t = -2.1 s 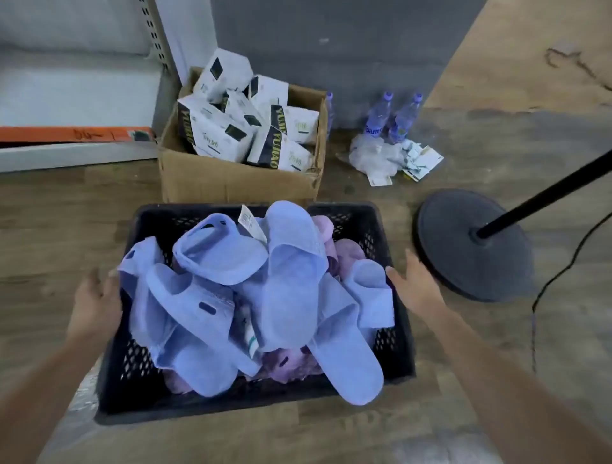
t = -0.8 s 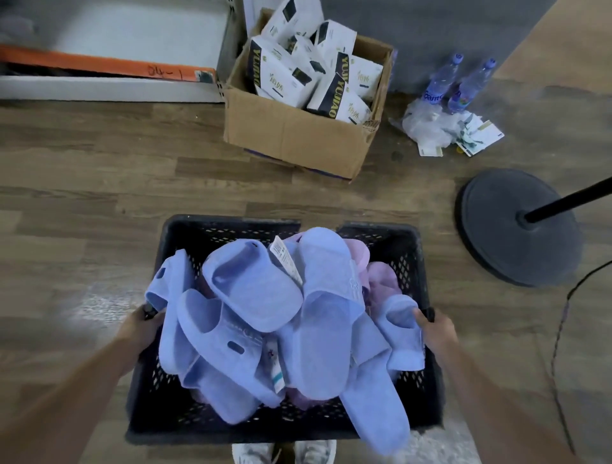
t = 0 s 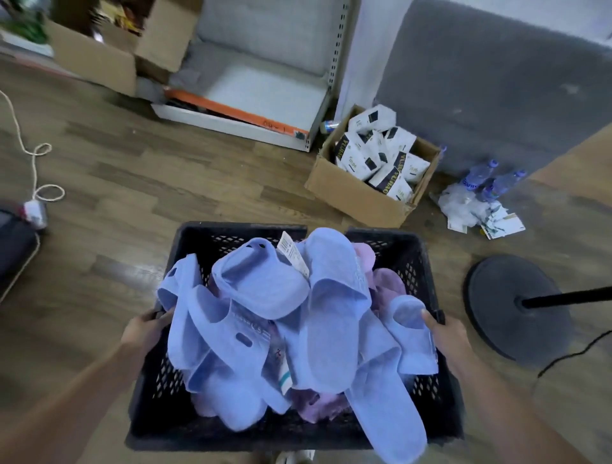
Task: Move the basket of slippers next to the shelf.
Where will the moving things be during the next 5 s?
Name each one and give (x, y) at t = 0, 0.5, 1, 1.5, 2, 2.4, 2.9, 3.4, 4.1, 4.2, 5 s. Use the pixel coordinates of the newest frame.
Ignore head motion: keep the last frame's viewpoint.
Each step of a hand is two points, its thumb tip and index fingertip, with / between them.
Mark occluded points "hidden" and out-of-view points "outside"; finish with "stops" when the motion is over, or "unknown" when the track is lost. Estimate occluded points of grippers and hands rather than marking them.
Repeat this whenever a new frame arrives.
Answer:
black plastic basket of slippers: (296, 337) (135, 335) outside outside outside hidden hidden hidden hidden hidden hidden
left hand: (180, 310)/(175, 314) outside outside unknown
right hand: (421, 309)/(421, 320) (284, 205)/(308, 215) outside/(24, 227) outside outside unknown

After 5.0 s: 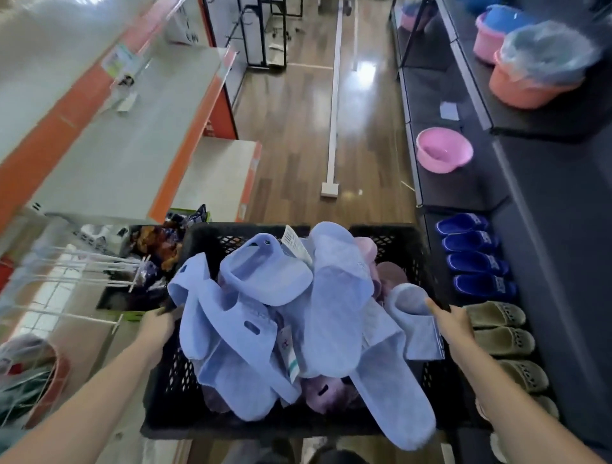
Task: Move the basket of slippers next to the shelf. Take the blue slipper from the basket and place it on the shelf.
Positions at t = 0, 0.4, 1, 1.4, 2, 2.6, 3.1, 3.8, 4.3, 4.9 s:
black plastic basket of slippers: (302, 330) (286, 242) (293, 173) (297, 187) (292, 198) (291, 192) (291, 180) stops
light blue quilted slipper: (266, 270) (266, 270) (266, 270) (266, 270) (266, 270) (266, 270) (266, 270) (266, 270) (277, 167) (278, 169)
light blue quilted slipper: (338, 298) (338, 298) (338, 298) (338, 298) (338, 298) (338, 298) (338, 298) (338, 298) (302, 175) (301, 171)
left hand: (185, 311)/(188, 314) (197, 218)/(200, 219) (235, 155)/(233, 157) (251, 172)/(251, 175) (251, 184)/(251, 188) (249, 180)/(250, 181) (247, 167)/(245, 165) (266, 157)/(265, 155) (268, 154)/(264, 157) (271, 163)/(269, 163)
right hand: (424, 297)/(430, 304) (380, 216)/(387, 229) (363, 165)/(366, 174) (352, 182)/(353, 190) (343, 196)/(342, 200) (341, 188)/(345, 196) (329, 171)/(338, 168) (307, 160)/(310, 168) (306, 167)/(309, 169) (303, 166)/(305, 163)

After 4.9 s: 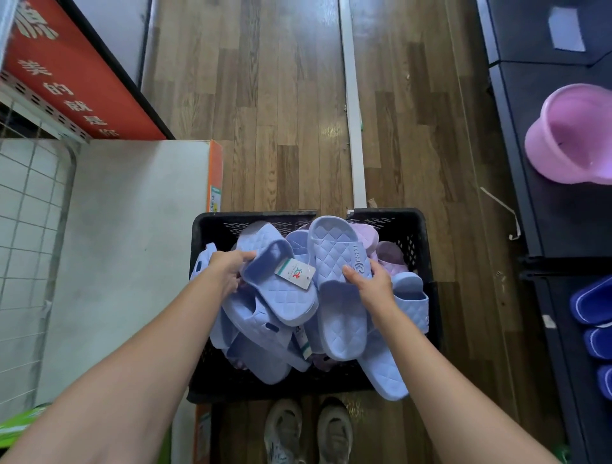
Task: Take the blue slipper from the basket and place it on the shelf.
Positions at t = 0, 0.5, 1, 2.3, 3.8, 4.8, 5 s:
light blue quilted slipper: (277, 274) (277, 273) (266, 291) hidden hidden hidden hidden
light blue quilted slipper: (339, 286) (339, 280) (365, 275) hidden hidden hidden hidden
left hand: (256, 257)/(253, 259) (262, 258)/(260, 264) (275, 296)/(251, 261) unknown
right hand: (343, 268)/(348, 262) (346, 267)/(355, 257) (380, 278)/(412, 259) unknown

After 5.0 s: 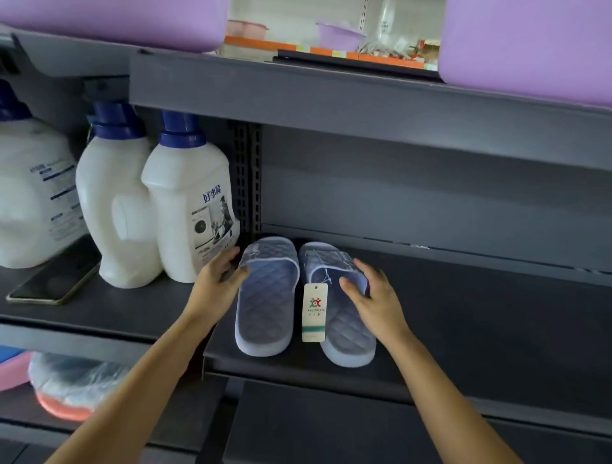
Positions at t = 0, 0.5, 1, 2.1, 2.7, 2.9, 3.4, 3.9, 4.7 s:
left hand: (250, 266)/(247, 249) (290, 357)/(278, 322) outside unknown
right hand: (343, 277)/(353, 255) (393, 351)/(392, 303) outside/(401, 439) unknown

